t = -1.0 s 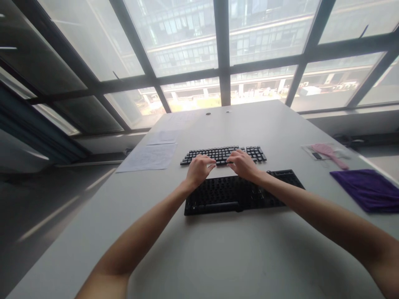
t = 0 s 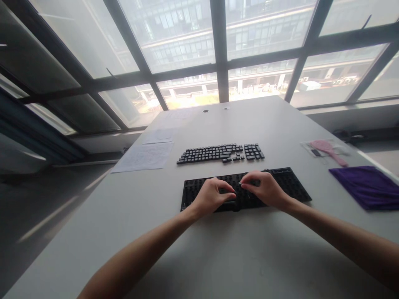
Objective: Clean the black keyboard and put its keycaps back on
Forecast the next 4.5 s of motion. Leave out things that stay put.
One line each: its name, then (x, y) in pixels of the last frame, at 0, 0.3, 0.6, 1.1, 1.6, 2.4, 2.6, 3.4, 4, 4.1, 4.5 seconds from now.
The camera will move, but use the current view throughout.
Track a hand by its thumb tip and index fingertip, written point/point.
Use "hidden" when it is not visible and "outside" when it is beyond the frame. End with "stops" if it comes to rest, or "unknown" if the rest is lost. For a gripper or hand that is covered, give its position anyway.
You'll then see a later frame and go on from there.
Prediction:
small black keycap: (235, 194) (239, 200) (240, 201) (240, 200) (239, 202) stops
small black keycap: (240, 184) (247, 198) (246, 199) (245, 200) stops
small black keycap: (229, 159) (229, 159) (229, 159) (229, 159) (229, 159) (229, 159) (229, 159) (229, 159) (229, 159) (228, 159) (247, 167)
left hand: (235, 194)/(234, 192) (240, 200)/(240, 199) (241, 202)/(241, 203) (241, 202)/(241, 204) (242, 204)/(241, 206) (242, 205)/(240, 207) (242, 204)/(240, 208) (227, 169)/(229, 168) (225, 162)/(226, 163) (225, 162)/(226, 163) (226, 168)/(227, 168)
right hand: (242, 184)/(242, 185) (248, 199)/(248, 199) (247, 200)/(247, 201) (248, 200)/(247, 203) (248, 201)/(245, 203) (248, 203)/(250, 209) (247, 203)/(250, 209) (244, 169)/(241, 170) (229, 159)/(230, 162) (228, 160)/(230, 162) (249, 169)/(249, 170)

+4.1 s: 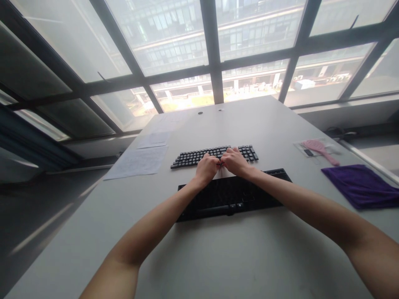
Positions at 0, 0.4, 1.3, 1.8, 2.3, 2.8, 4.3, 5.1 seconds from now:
small black keycap: (219, 164) (220, 170) (250, 202) (248, 201) (250, 203) (250, 203) (246, 204) (246, 204)
small black keycap: (223, 163) (241, 171) (254, 202) stops
left hand: (219, 165)/(221, 167) (220, 172)/(220, 172) (249, 205)/(250, 206) (248, 204)/(249, 205) (249, 205)/(250, 206) (248, 205)/(250, 207) (229, 160)/(230, 158) (227, 164)/(227, 165)
right hand: (223, 163)/(224, 165) (243, 173)/(242, 173) (256, 203)/(255, 205) (256, 204)/(256, 207) (257, 204)/(256, 207) (256, 204)/(256, 207) (239, 159)/(238, 160) (233, 161)/(234, 165)

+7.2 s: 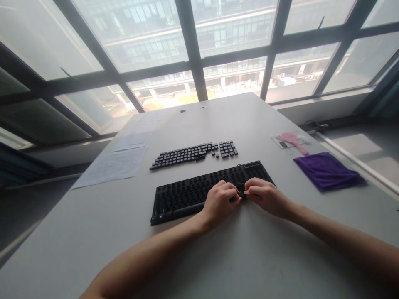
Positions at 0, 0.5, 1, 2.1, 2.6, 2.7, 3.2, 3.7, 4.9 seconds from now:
small black arrow keycap: (213, 154) (213, 154) (213, 154) (213, 154) (213, 154) (213, 154) (213, 154) (214, 152) (244, 185)
small black arrow keycap: (218, 157) (218, 157) (218, 157) (218, 157) (218, 157) (218, 157) (217, 157) (217, 154) (253, 187)
left hand: (239, 197)/(238, 202) (240, 195)/(242, 193) (240, 193)/(244, 193) (240, 197)/(243, 198) (239, 193)/(241, 189) (229, 179)/(231, 176) (213, 153)/(215, 154) (215, 155)/(216, 155) (245, 186)/(245, 187)
right hand: (247, 193)/(249, 200) (248, 193)/(250, 202) (248, 193)/(250, 202) (248, 194)/(249, 202) (249, 194)/(250, 201) (248, 189)/(248, 194) (219, 156)/(218, 156) (219, 155)/(220, 159) (255, 190)/(254, 190)

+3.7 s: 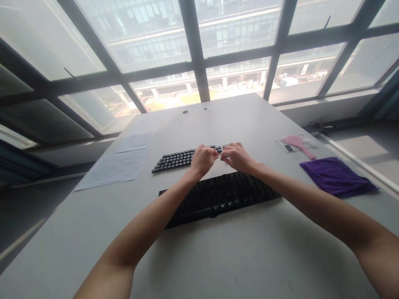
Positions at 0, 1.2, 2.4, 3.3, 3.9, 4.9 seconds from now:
small black arrow keycap: (218, 155) (249, 190) (251, 195) (250, 195) stops
small black arrow keycap: (221, 158) (259, 193) (255, 196) stops
left hand: (219, 158)/(219, 159) (250, 191)/(250, 193) (253, 198)/(253, 198) (254, 205)/(252, 198) (230, 160)/(230, 158) (230, 164)/(232, 163)
right hand: (224, 159)/(224, 162) (261, 196)/(260, 196) (259, 198)/(257, 202) (261, 200)/(258, 204) (246, 161)/(243, 161) (237, 158)/(237, 161)

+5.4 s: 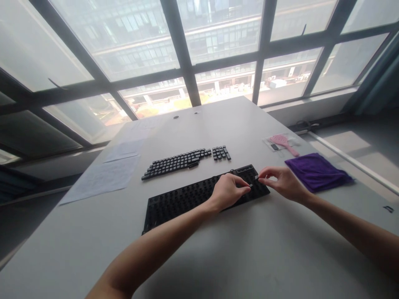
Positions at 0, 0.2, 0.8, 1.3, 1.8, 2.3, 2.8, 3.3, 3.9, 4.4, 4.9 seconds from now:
wide black keycap: (251, 186) (255, 191) (255, 192) (255, 195) stops
small black keycap: (257, 178) (262, 184) (262, 184) (261, 188) (261, 191) stops
tall black keycap: (228, 156) (228, 156) (228, 156) (228, 156) (228, 156) (228, 156) (228, 156) (228, 156) (235, 151) (266, 185) (263, 188)
left hand: (250, 189)/(250, 188) (253, 194)/(254, 192) (255, 196)/(256, 194) (255, 196)/(254, 201) (255, 196)/(254, 199) (254, 197)/(254, 200) (255, 195)/(254, 196) (232, 177)/(232, 183) (222, 184)/(223, 189) (233, 201)/(237, 196) (232, 202)/(236, 198)
right hand: (258, 179)/(259, 179) (264, 186)/(265, 186) (264, 188)/(264, 187) (265, 190)/(264, 190) (265, 192)/(262, 195) (265, 194)/(265, 200) (270, 186)/(264, 186) (237, 158)/(236, 157) (237, 154)/(236, 152) (268, 188)/(265, 183) (264, 189)/(261, 186)

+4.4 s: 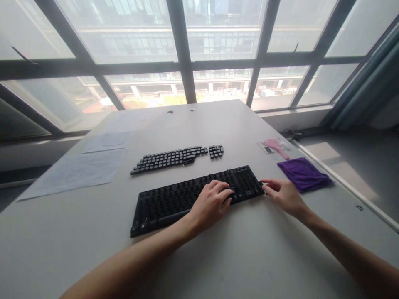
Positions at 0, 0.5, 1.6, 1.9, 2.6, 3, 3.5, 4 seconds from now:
left hand: (230, 199)/(234, 194) (229, 199)/(233, 196) (229, 200)/(231, 198) (230, 200)/(231, 198) (230, 200)/(231, 199) (230, 200)/(231, 199) (200, 194)/(205, 191) (118, 178)/(120, 175)
right hand: (263, 187)/(260, 182) (260, 188)/(257, 185) (256, 186)/(260, 188) (257, 185)/(260, 187) (258, 184)/(259, 184) (259, 184)/(261, 183) (254, 168)/(253, 171) (202, 172)/(200, 175)

